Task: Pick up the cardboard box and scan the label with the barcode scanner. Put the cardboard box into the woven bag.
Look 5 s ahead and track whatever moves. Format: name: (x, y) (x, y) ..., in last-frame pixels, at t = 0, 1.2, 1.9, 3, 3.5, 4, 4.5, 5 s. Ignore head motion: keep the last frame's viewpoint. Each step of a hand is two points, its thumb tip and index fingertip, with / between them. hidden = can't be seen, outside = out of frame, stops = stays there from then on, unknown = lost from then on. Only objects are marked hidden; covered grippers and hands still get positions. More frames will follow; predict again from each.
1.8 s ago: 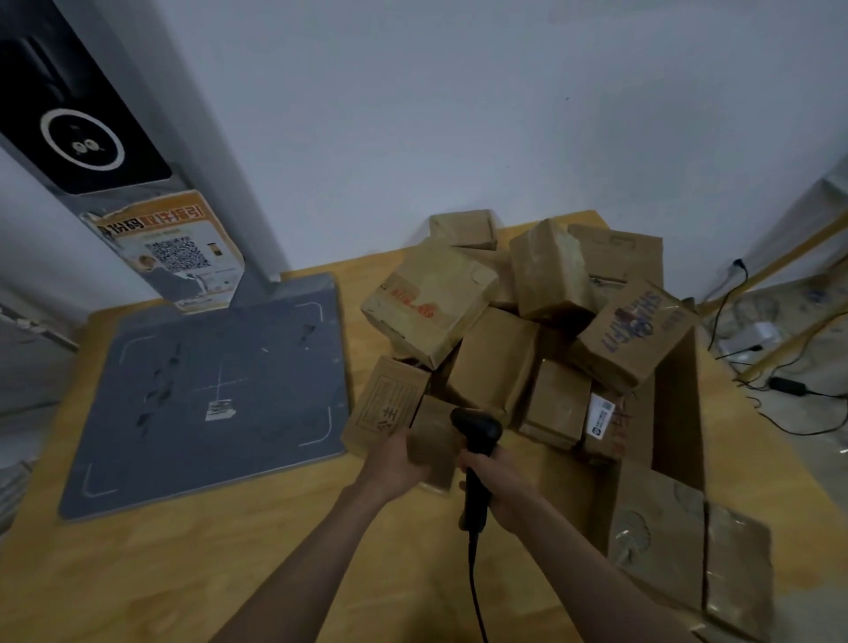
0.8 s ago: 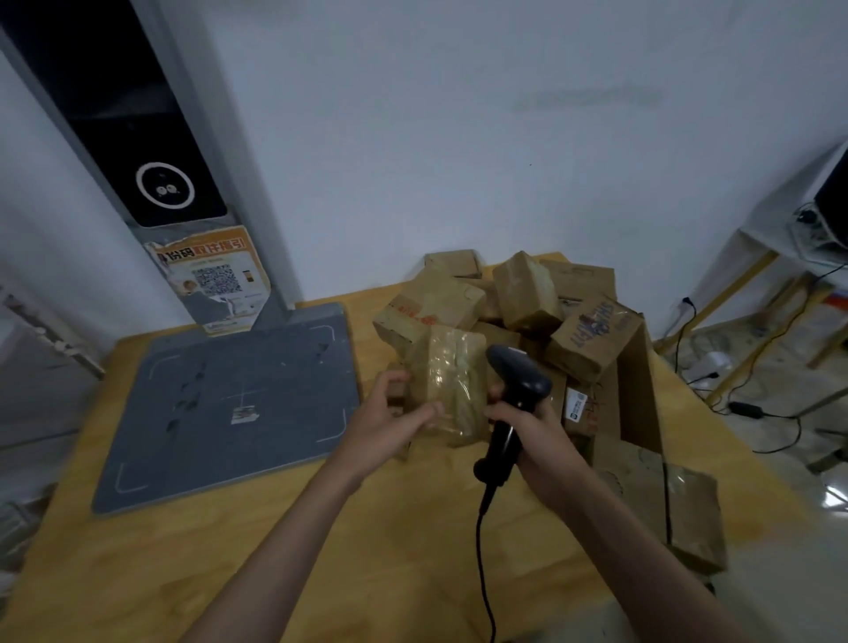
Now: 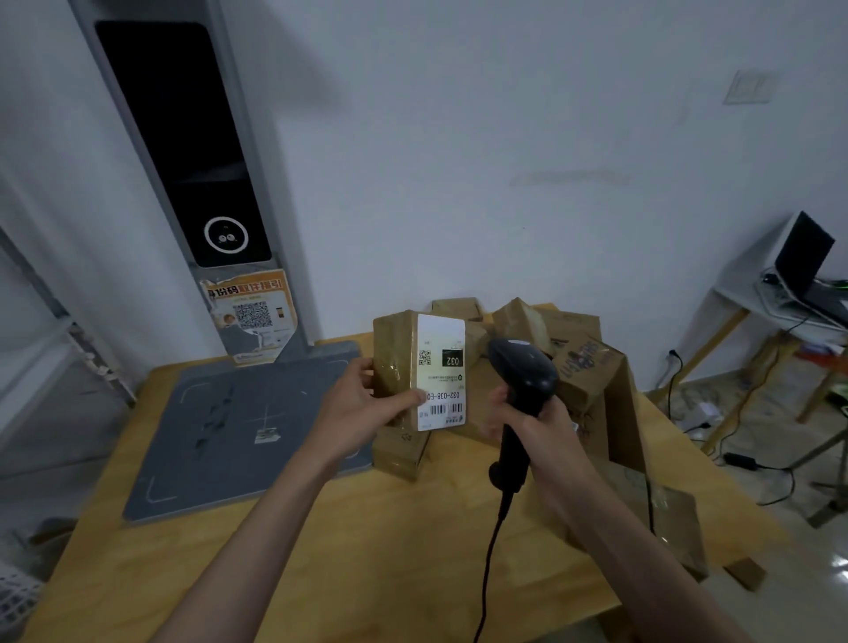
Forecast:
black handheld barcode scanner: (519, 404) (536, 486) outside outside outside (656, 541) (661, 501) (653, 494)
small taped cardboard box with white label: (420, 371) (433, 391) (794, 642) outside hidden hidden hidden hidden
left hand: (423, 392)/(387, 358) (435, 416)/(408, 381) outside/(726, 608) outside outside/(684, 637) (551, 507)/(537, 505) (586, 483)/(572, 485) (614, 487)/(599, 484)
right hand: (487, 404)/(488, 395) (498, 481)/(493, 473) outside outside outside (627, 520)/(635, 509) (632, 488)/(640, 481) (631, 486)/(634, 482)

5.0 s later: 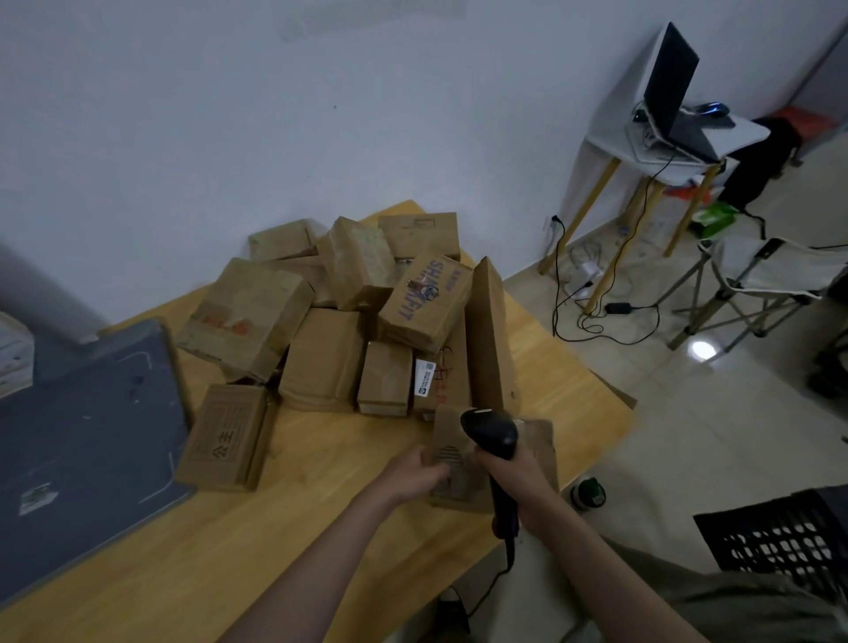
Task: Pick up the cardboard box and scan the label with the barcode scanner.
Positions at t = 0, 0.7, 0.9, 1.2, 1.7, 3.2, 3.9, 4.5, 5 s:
black handheld barcode scanner: (497, 460) (488, 462) (469, 468) (373, 435) (202, 330) (143, 368) (153, 388) (372, 572) outside
cardboard box with round stamp and handwritten label: (464, 457) (453, 462) (418, 477) (312, 446) (64, 372) (23, 332) (33, 354) (285, 492) outside
left hand: (454, 466)/(445, 455) (442, 482)/(435, 449) (420, 499)/(391, 454) (337, 485)/(268, 422) (26, 408)/outside (12, 409)/outside (19, 422)/outside (221, 543)/(221, 466) outside/(415, 587)
right hand: (474, 457)/(477, 451) (465, 457)/(467, 456) (447, 466)/(447, 467) (339, 439)/(342, 428) (148, 321)/(150, 311) (43, 366)/(79, 345) (83, 377)/(104, 389) (329, 544)/(336, 502) outside

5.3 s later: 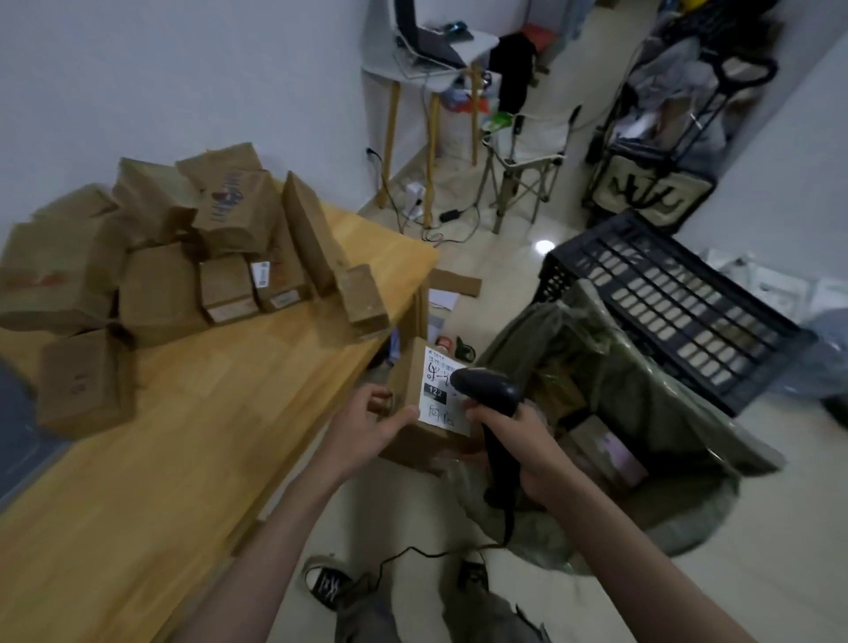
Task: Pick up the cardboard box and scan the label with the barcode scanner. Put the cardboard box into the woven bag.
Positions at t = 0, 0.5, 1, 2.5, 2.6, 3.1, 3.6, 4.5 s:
black handheld barcode scanner: (496, 424) (605, 466) (624, 429) (105, 347) (90, 351) (93, 362) (94, 360) outside
cardboard box with round stamp and handwritten label: (431, 407) (544, 444) (566, 412) hidden hidden hidden hidden hidden
oblong cardboard box with printed characters: (86, 383) (86, 383) (86, 383) (86, 383) (86, 383) (79, 380) (85, 388) outside
left hand: (418, 406)/(395, 395) (554, 421)/(514, 424) (547, 421)/(525, 412) (25, 400)/(31, 398) (16, 408)/(19, 407) (21, 408)/(13, 408) (62, 396)/(48, 392) outside
right hand: (468, 411)/(467, 398) (576, 450)/(573, 448) (598, 412)/(596, 413) (68, 362)/(75, 360) (54, 366)/(59, 366) (64, 370)/(72, 370) (69, 370)/(71, 368) outside

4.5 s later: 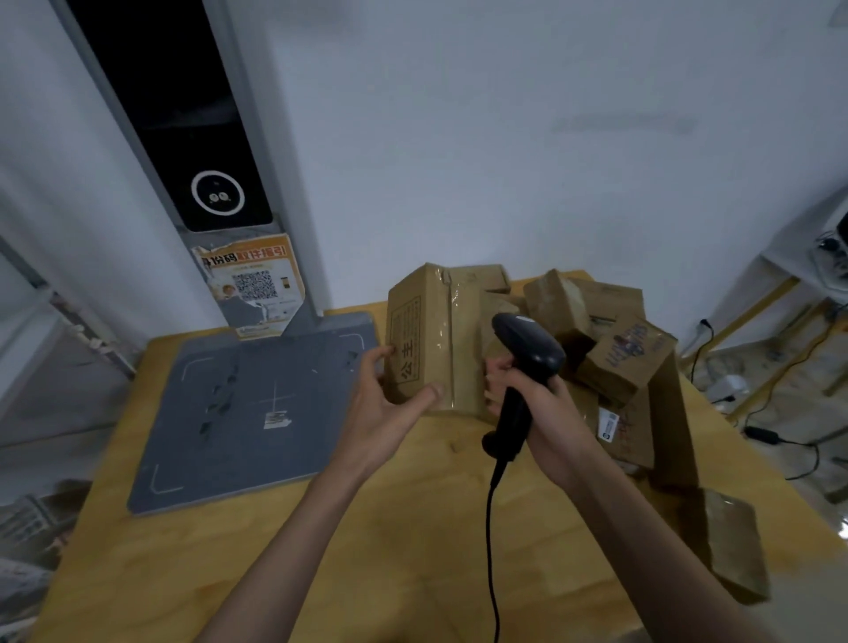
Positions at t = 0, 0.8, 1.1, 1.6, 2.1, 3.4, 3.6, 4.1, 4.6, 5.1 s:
black handheld barcode scanner: (521, 378) (500, 360) (526, 351) (511, 358) (537, 358) outside outside outside outside outside
oblong cardboard box with printed characters: (435, 339) (424, 304) (385, 272) (388, 260) (406, 268) outside outside outside outside outside
left hand: (442, 384)/(396, 344) (431, 371)/(383, 335) (397, 336)/(346, 305) (397, 326)/(346, 292) (417, 334)/(370, 300) outside outside outside outside outside
right hand: (493, 375)/(492, 368) (457, 359)/(453, 340) (478, 334)/(473, 343) (463, 350)/(472, 371) (488, 343)/(499, 366) outside outside outside outside outside

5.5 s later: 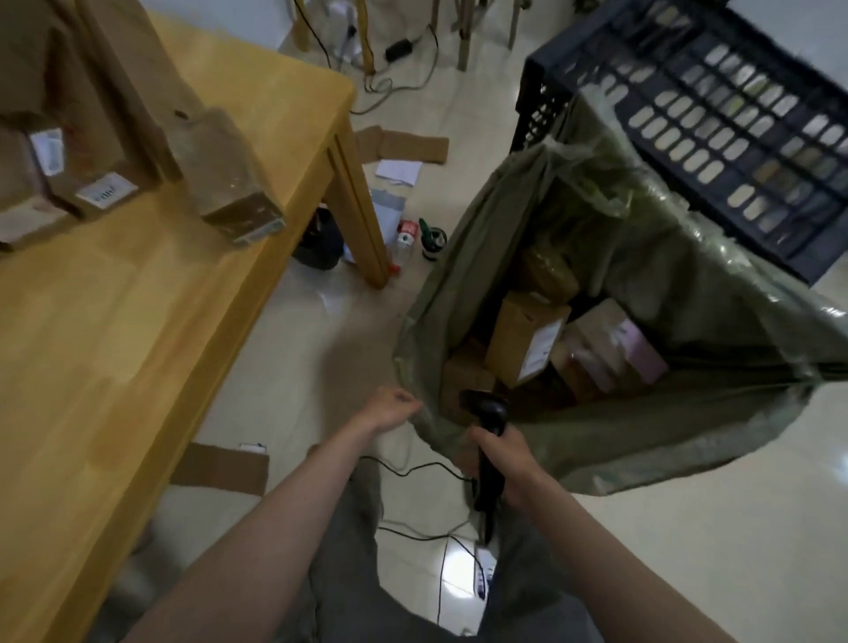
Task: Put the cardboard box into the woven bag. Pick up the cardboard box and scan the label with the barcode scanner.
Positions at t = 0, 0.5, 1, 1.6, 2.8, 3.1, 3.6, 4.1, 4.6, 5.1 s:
black handheld barcode scanner: (488, 444) (458, 452) (505, 431) (485, 432) (241, 152) (250, 143) (65, 114) outside hidden hidden
narrow cardboard box wrapped in clear tape: (225, 176) (225, 176) (225, 176) (225, 176) (225, 176) (225, 176) (41, 179) outside hidden hidden
green woven bag: (603, 312) (603, 312) (595, 315) (574, 328) (555, 314) stops
left hand: (419, 406)/(418, 410) (412, 396)/(421, 391) (399, 368)/(409, 358) (329, 380)/(342, 366) (75, 195)/(97, 200) (164, 166)/(157, 175) (2, 149)/outside outside unknown
right hand: (465, 437)/(468, 437) (438, 443)/(442, 442) (485, 425)/(488, 416) (453, 423)/(454, 415) (207, 154)/(222, 157) (234, 161)/(230, 156) (10, 122)/(23, 111) outside unknown

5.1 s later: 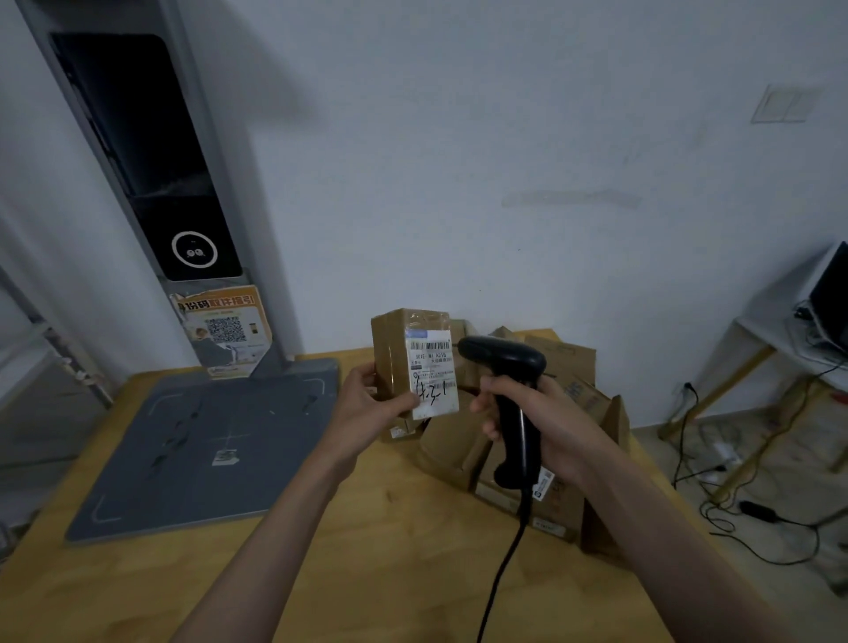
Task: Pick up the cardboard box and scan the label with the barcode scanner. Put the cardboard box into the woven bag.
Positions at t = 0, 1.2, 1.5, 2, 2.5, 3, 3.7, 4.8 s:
black handheld barcode scanner: (511, 398) (523, 514) outside outside outside outside outside (476, 404)
narrow cardboard box wrapped in clear tape: (415, 363) (441, 443) (532, 572) outside outside outside hidden hidden
left hand: (418, 395)/(386, 364) (428, 479)/(417, 441) (510, 611)/(498, 542) outside outside outside (519, 642)/(511, 590) (381, 416)/(383, 388)
right hand: (479, 382)/(473, 378) (489, 489)/(488, 491) (583, 641)/(593, 630) outside outside outside outside (458, 395)/(460, 395)

